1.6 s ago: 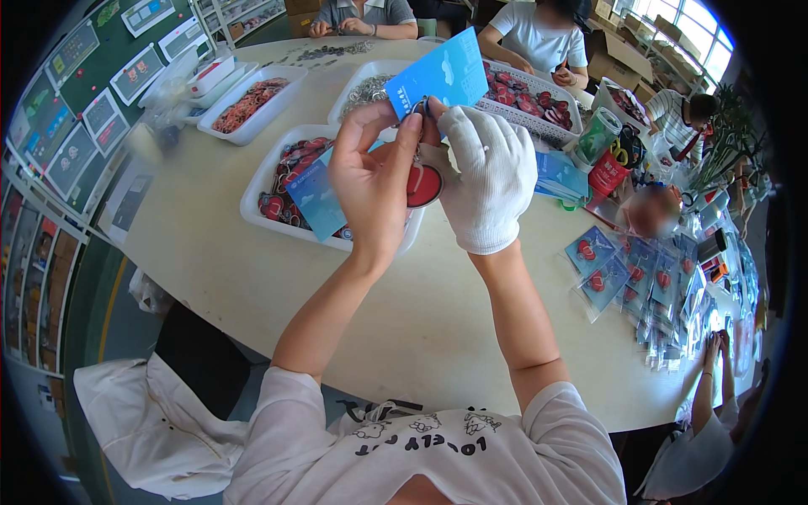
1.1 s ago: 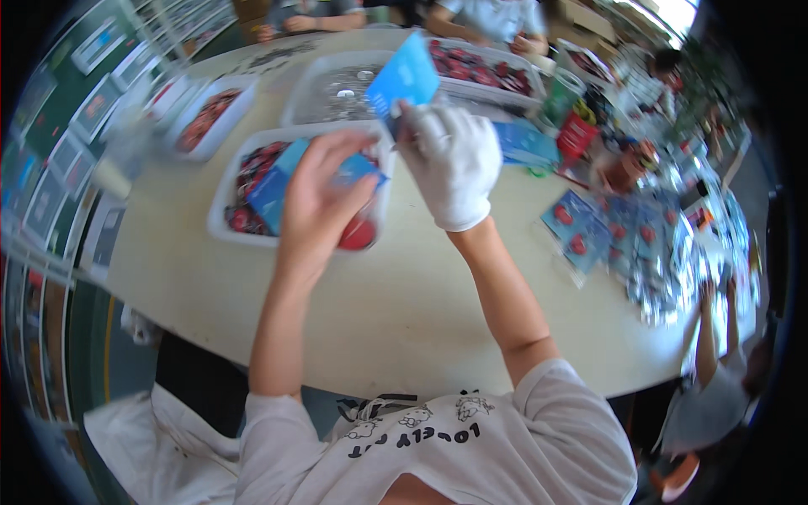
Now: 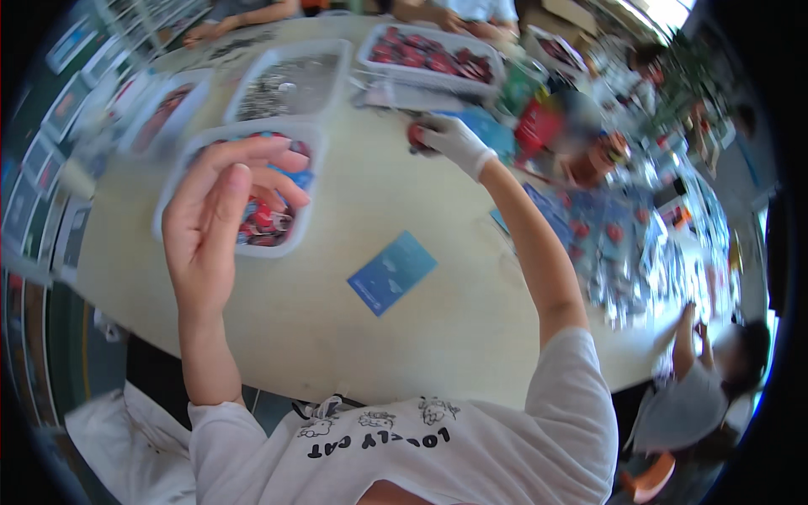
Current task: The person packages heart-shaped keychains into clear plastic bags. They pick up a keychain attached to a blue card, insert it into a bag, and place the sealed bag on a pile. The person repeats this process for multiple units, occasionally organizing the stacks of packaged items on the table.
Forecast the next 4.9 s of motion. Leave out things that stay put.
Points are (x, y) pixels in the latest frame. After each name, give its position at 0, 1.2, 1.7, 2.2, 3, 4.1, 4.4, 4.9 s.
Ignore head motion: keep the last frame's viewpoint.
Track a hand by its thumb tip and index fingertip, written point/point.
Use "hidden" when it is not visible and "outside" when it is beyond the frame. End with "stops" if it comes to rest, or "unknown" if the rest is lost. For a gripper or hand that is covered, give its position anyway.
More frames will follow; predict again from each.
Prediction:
red heart keychain: (418, 136) (323, 97) (233, 68) hidden hidden hidden hidden hidden
blue backing card: (212, 206) (212, 206) (212, 206) (212, 206) (212, 206) (212, 156) (173, 152) (360, 223)
small bunch of blue cards: (271, 168) (271, 168) (271, 168) (271, 168) (271, 168) (254, 144) (267, 92) (428, 184)
left hand: (247, 174)/(282, 152) (406, 329)/(407, 277) (415, 321)/(425, 299) (406, 329)/(391, 262) (184, 241)/(166, 229) (205, 151)/(200, 138) (164, 147)/(165, 134) (334, 200)/(350, 185)
right hand: (418, 137)/(410, 133) (320, 91)/(309, 88) (256, 54)/(257, 50) (363, 156)/(343, 135) (420, 320)/(430, 287) (260, 142)/(254, 136) (292, 85)/(284, 76) (457, 200)/(441, 182)

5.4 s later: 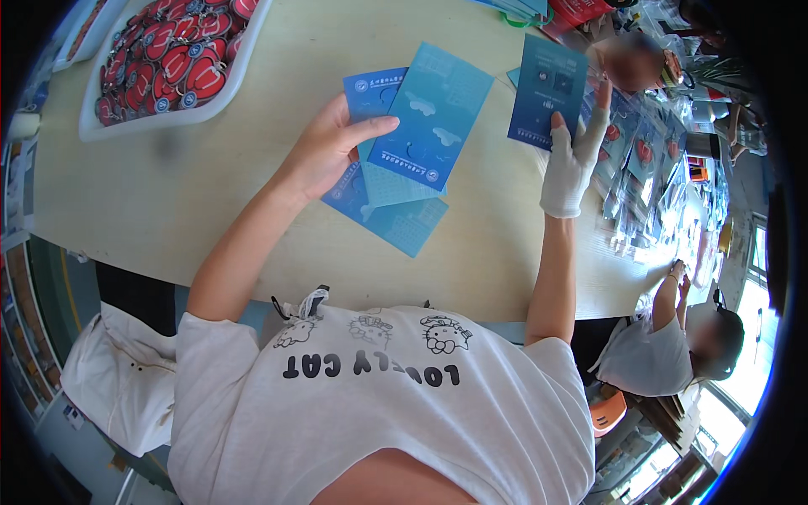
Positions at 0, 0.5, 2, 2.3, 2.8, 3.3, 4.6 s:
blue backing card: (391, 215) (391, 215) (391, 215) (391, 215) (412, 208) hidden hidden
blue backing card: (376, 111) (381, 96) (369, 181) (198, 170) (295, 179) (365, 242) (369, 209)
small bunch of blue cards: (547, 92) (508, 61) (433, 184) hidden hidden hidden hidden
left hand: (397, 121)/(403, 98) (359, 80)/(383, 70) (392, 149)/(410, 121) (189, 165)/(180, 132) (287, 175)/(283, 151) (398, 233)/(395, 207) (378, 218)/(356, 141)
right hand: (557, 117)/(578, 84) (549, 110)/(547, 113) (451, 150)/(436, 112) (417, 190)/(434, 129) (433, 228)/(440, 202) (392, 230)/(405, 168) (501, 1)/outside

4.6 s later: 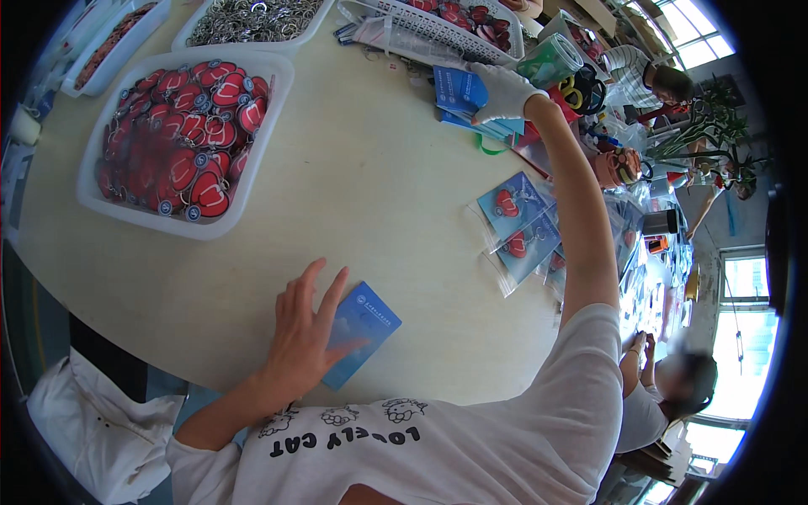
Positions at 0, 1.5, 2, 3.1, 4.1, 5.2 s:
thick stack of blue cards: (462, 92) (410, 186) (365, 351) (366, 370) (383, 371) (400, 388)
left hand: (360, 338)/(344, 272) (401, 204)/(408, 175) (346, 367)/(359, 302) (354, 373)/(365, 314) (332, 397)/(315, 330) (352, 367)/(363, 325)
right hand: (479, 119)/(475, 66) (422, 215)/(425, 196) (368, 373)/(353, 368) (380, 345)/(385, 313) (397, 345)/(384, 292) (599, 163)/(620, 170)

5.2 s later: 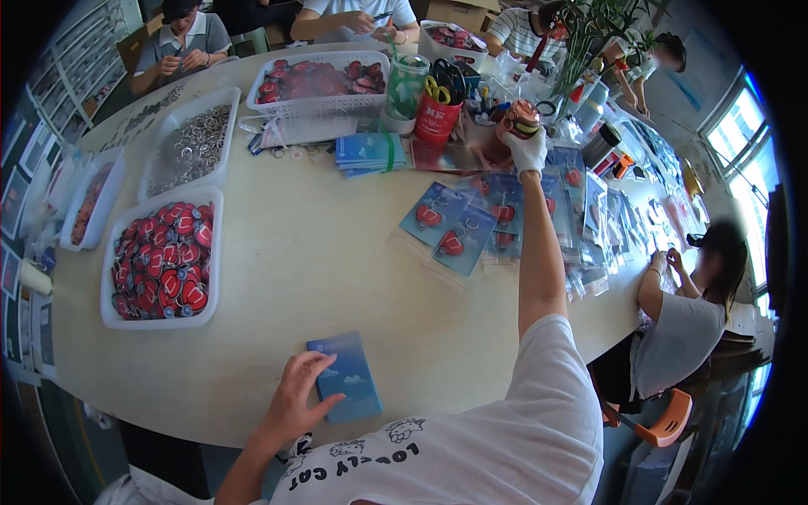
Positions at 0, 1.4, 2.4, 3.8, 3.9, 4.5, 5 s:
orange translucent water bottle: (519, 128) (326, 295) outside (413, 491) (415, 490) (421, 484) (408, 483)
left hand: (341, 397)/(332, 358) (344, 343)/(291, 219) outside/(364, 502) outside/(365, 488) outside/(362, 485) outside/(366, 487) outside/(357, 497)
right hand: (505, 133)/(530, 126) (334, 343)/(341, 241) (391, 471)/(335, 443) (365, 436)/(322, 418) (362, 434)/(321, 414) (364, 433)/(320, 407) (375, 440)/(312, 409)

